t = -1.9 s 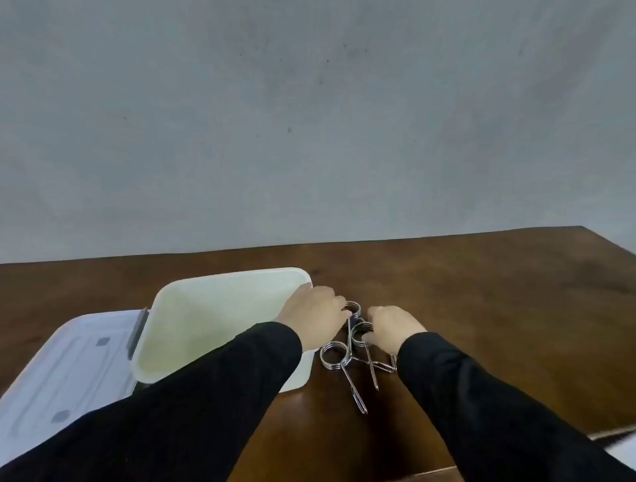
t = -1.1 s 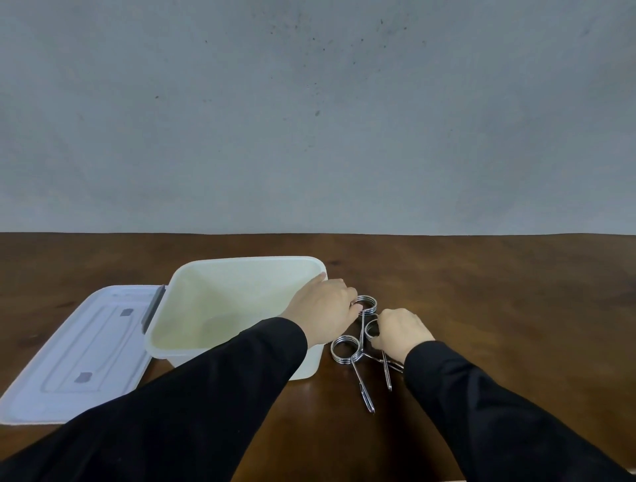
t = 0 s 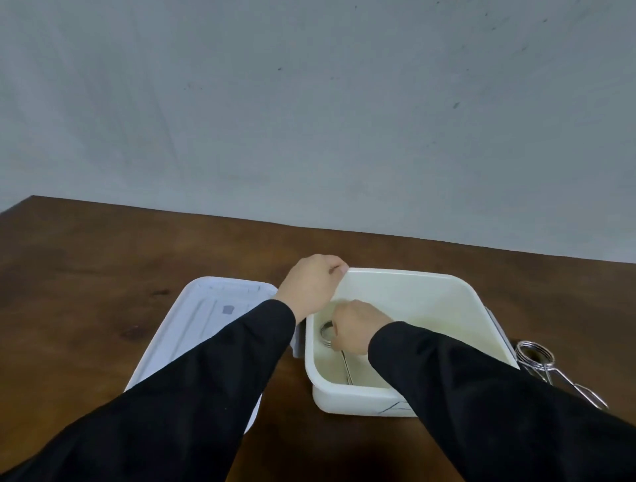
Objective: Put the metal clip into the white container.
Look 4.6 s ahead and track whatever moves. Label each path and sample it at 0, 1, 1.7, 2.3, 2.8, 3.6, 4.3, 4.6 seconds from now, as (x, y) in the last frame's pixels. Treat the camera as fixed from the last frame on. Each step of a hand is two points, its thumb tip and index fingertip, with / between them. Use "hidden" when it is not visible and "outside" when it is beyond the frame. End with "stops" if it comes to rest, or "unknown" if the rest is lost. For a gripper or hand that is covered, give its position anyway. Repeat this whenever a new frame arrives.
metal spring clip: hidden (545, 366) (557, 316) (349, 333) (333, 339) (351, 341) (351, 341) (340, 338)
left hand: (339, 264)/(347, 269) (495, 299)/(486, 292) (447, 270)/(439, 266) (333, 264)/(331, 278) stops
right hand: (335, 335)/(339, 332) (545, 352)/(543, 343) (562, 314)/(562, 325) (352, 327)/(359, 331) (332, 335)/(337, 322) (492, 277)/(493, 284) (383, 308)/(393, 311) (340, 357)/(348, 342)

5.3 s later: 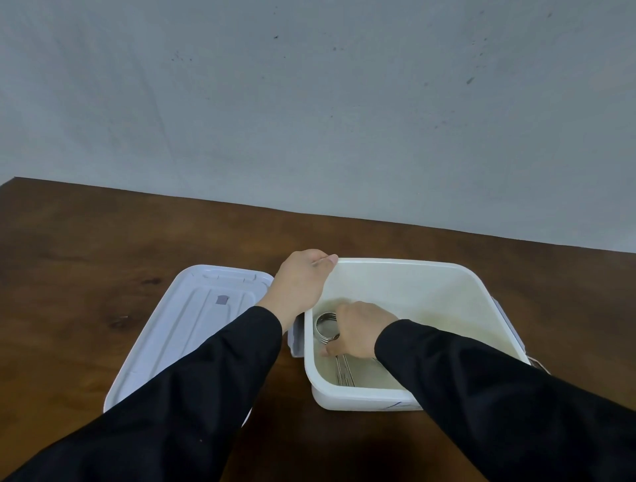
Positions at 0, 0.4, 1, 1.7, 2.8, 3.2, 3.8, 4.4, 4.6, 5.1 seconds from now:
metal spring clip: (537, 364) (537, 364) (537, 364) (517, 340) (566, 229) (417, 326) (402, 337) stops
metal spring clip: (507, 401) (507, 401) (507, 401) (507, 401) (507, 401) (507, 401) (507, 401) (507, 401) (506, 406) (558, 323)
left hand: (331, 252)/(325, 277) (330, 251)/(331, 272) (330, 251)/(334, 263) (335, 252)/(338, 272) (336, 254)/(337, 274) (334, 252)/(339, 271) (333, 251)/(338, 267) (336, 253)/(337, 275) (336, 253)/(338, 274) (336, 252)/(338, 267)
right hand: (322, 348)/(335, 325) (315, 342)/(331, 328) (315, 338)/(326, 318) (498, 318)/(499, 310) (552, 224)/(551, 235) (413, 320)/(420, 324) (396, 324)/(414, 326) (482, 388)/(484, 377) (480, 407)/(478, 364) (543, 324)/(552, 296)

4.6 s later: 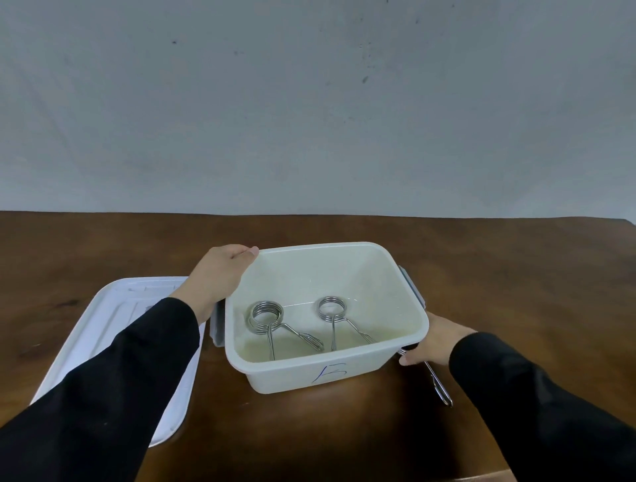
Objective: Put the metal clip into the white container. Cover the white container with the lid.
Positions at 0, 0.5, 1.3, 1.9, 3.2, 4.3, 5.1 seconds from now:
metal spring clip: (421, 358) (450, 280) (328, 310) (329, 310) (330, 308) hidden hidden
pale lavender plastic lid: (122, 349) (122, 349) (122, 349) (122, 349) (130, 354) (317, 279) (323, 295)
left hand: (255, 245)/(261, 265) (255, 244)/(261, 259) (253, 246)/(254, 266) (254, 245)/(256, 268) (186, 400)/(181, 394) (247, 257)/(222, 236) (257, 275)/(229, 250)
right hand: (400, 363)/(399, 328) (438, 282)/(445, 258) (325, 312)/(337, 300) (316, 316)/(337, 302) (276, 334)/(285, 346) (407, 260)/(393, 264) (404, 275)/(403, 275)

